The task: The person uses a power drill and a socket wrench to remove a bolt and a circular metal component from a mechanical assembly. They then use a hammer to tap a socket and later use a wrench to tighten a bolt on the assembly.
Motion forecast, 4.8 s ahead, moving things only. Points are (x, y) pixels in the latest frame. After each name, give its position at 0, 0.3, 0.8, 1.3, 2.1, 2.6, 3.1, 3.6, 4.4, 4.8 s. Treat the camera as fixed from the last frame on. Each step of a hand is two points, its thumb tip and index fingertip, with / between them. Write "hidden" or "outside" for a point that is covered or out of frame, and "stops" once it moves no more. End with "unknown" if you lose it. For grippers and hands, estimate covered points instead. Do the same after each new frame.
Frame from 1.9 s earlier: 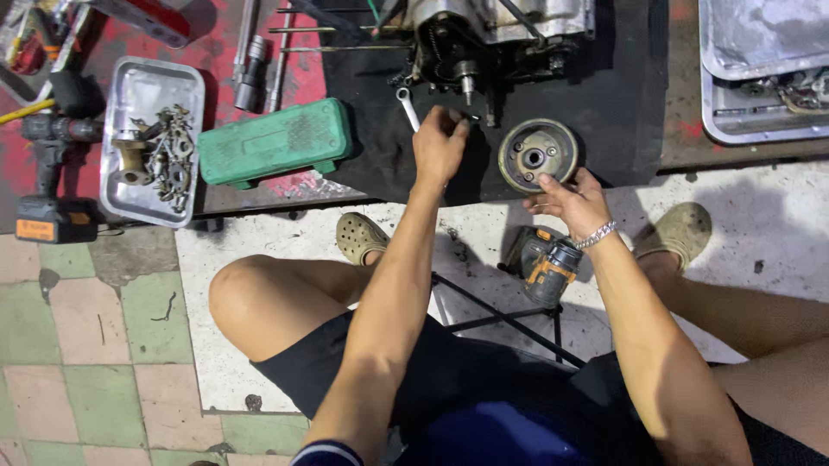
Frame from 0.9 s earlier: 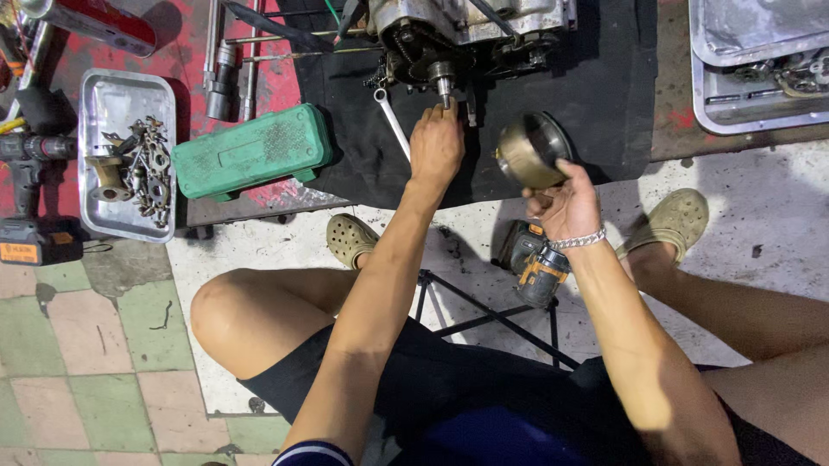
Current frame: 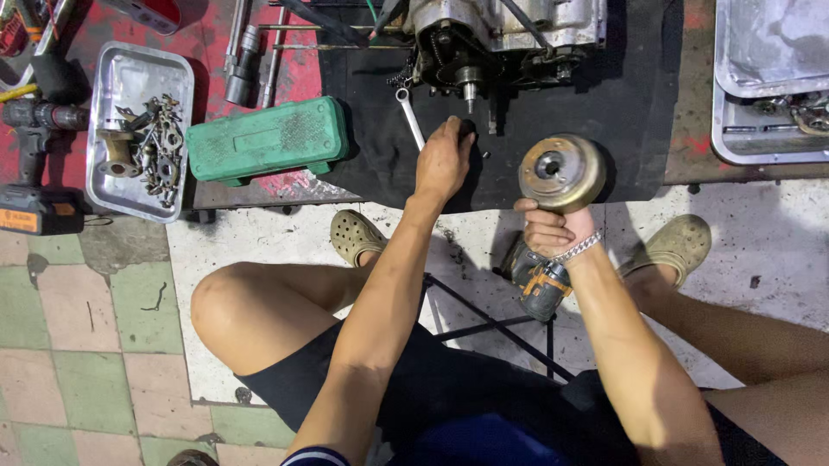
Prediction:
round metal flywheel rotor: (561, 172) (567, 182) (570, 186) (557, 172) (558, 161) (557, 178) (542, 144) (555, 164) (508, 197) hidden
small metal nut: (486, 154) (486, 154) (486, 154) (496, 154) (512, 155) (498, 165) hidden hidden hidden hidden
left hand: (469, 132)/(459, 125) (470, 135)/(458, 117) (472, 138)/(467, 132) (489, 157)/(481, 144) (501, 160)/(508, 152) (512, 172)/(515, 165) (494, 168)/(500, 162) (532, 169)/(553, 153) (414, 288)/(414, 260) outside
right hand: (545, 176)/(530, 204) (550, 194)/(527, 202) (583, 205)/(566, 203) (561, 195)/(586, 157) (566, 191)/(587, 148) (567, 221)/(585, 161) (558, 191)/(551, 163) (562, 207)/(567, 170) (470, 324)/(470, 271) outside

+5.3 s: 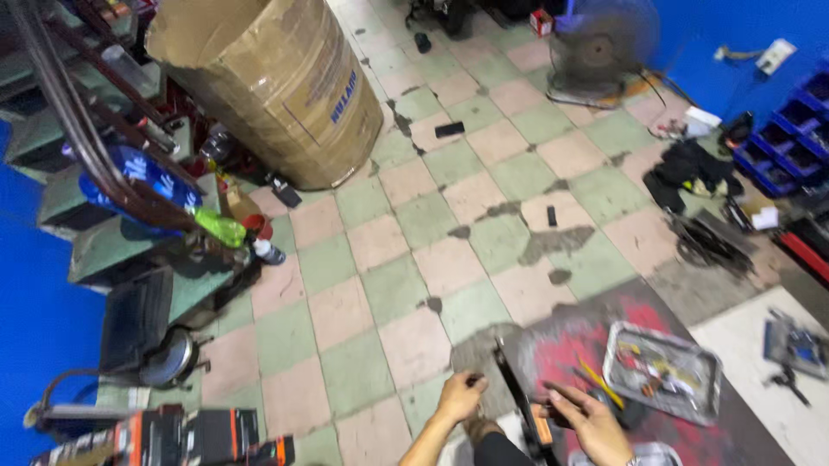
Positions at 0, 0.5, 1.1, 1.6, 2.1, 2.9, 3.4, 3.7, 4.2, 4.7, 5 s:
left hand: (483, 374)/(478, 371) (380, 200)/(384, 204) (384, 25)/(387, 30) outside outside outside outside outside outside outside outside
right hand: (555, 397)/(547, 384) (430, 156)/(434, 153) (418, 20)/(425, 23) outside outside outside outside outside outside stops

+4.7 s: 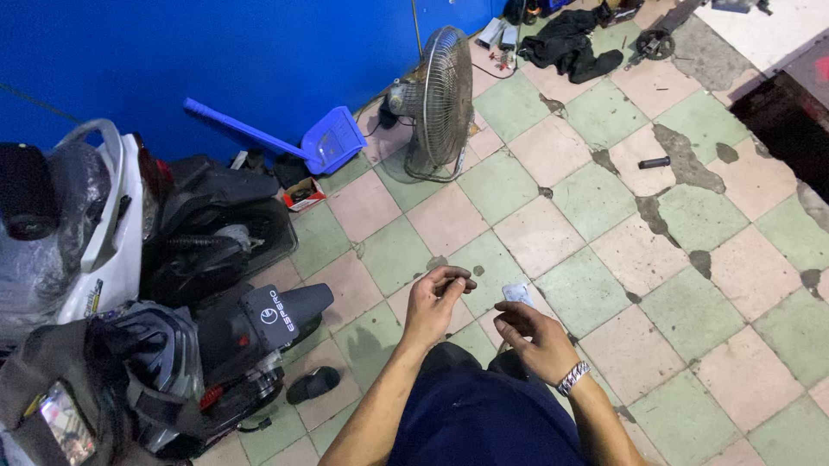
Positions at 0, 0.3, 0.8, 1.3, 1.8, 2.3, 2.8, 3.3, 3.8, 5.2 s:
left hand: (461, 281)/(468, 278) (464, 282)/(471, 279) (464, 285)/(470, 281) (472, 285)/(477, 280) (424, 323)/(418, 313) (456, 391)/(451, 381) (451, 403)/(447, 392) (439, 383)/(439, 373) (473, 321)/(477, 315) outside
right hand: (500, 325)/(499, 307) (498, 323)/(498, 305) (496, 323)/(494, 305) (492, 323)/(489, 306) (438, 303)/(430, 294) (454, 348)/(439, 345) (461, 356)/(447, 353) (483, 386)/(470, 371) (533, 360)/(526, 342) outside

